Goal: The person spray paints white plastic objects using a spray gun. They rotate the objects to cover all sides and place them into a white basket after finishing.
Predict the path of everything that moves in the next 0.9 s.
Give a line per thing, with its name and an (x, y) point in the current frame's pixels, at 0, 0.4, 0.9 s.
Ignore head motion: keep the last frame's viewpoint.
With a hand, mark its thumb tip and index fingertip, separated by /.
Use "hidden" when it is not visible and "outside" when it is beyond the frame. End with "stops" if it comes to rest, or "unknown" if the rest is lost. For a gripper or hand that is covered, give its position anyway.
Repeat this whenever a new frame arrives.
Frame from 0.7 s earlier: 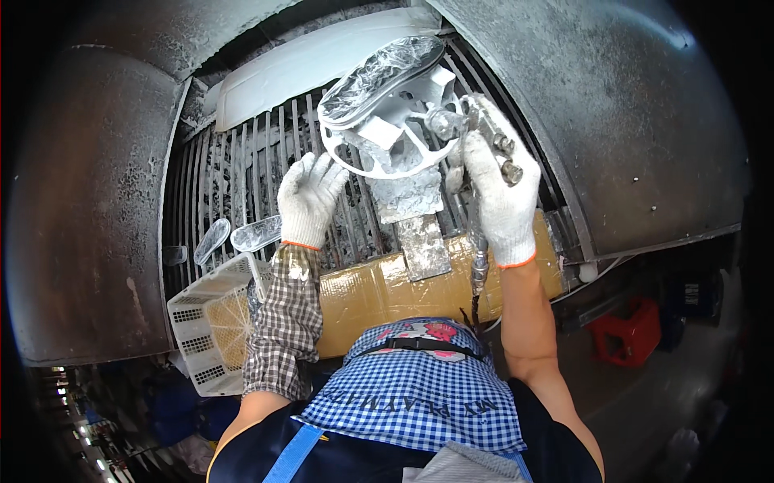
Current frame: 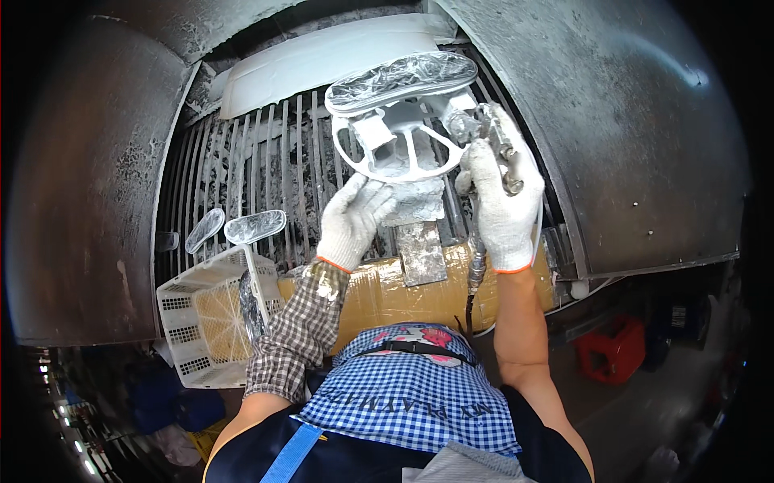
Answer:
metal spray gun: (489, 133) (436, 140) (484, 136)
right hand: (476, 146)/(488, 112) (432, 154)/(438, 114) (473, 151)/(482, 119)

